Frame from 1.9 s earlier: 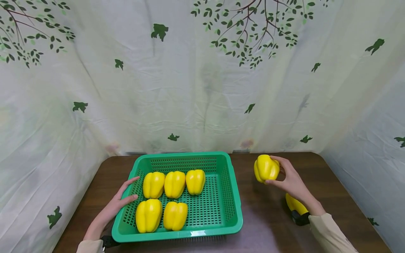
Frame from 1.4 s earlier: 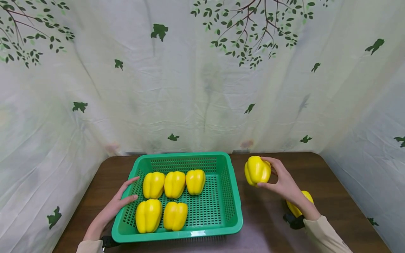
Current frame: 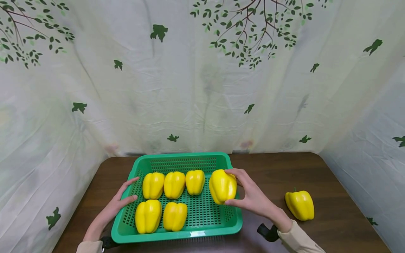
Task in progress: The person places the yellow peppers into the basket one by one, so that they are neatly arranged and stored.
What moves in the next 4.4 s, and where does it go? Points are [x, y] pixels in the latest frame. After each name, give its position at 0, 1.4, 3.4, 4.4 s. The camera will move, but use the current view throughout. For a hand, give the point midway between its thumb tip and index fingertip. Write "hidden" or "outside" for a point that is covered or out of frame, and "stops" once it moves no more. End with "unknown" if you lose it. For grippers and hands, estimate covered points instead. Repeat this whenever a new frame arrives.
yellow bell pepper: [223, 186] [205, 203] [200, 211] [201, 212]
right hand: [218, 186] [197, 203] [191, 208] [209, 192]

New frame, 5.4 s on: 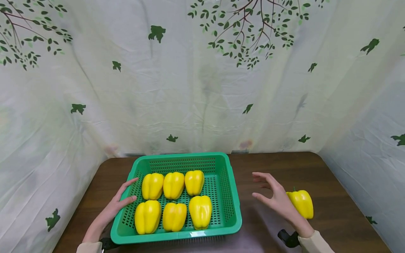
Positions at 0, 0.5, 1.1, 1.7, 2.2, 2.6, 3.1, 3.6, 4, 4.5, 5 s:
yellow bell pepper: [301, 203] [301, 203] [301, 203] [294, 203] [278, 196] [265, 196] [260, 196] [258, 195] [257, 191] [250, 180] [236, 175]
right hand: [246, 183] [263, 183] [278, 188] [280, 191] [265, 185] [253, 185] [249, 186] [247, 192] [247, 188] [243, 178] [229, 173]

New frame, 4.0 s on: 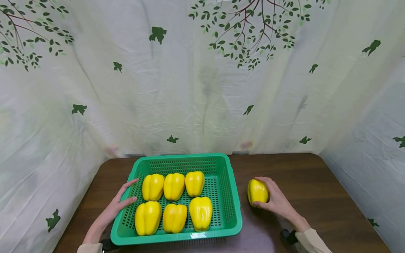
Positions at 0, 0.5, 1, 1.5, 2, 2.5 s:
yellow bell pepper: [258, 193] [251, 182] [237, 176] [222, 181] [216, 184] [214, 186]
right hand: [248, 190] [243, 179] [230, 174] [214, 178] [207, 183] [204, 185]

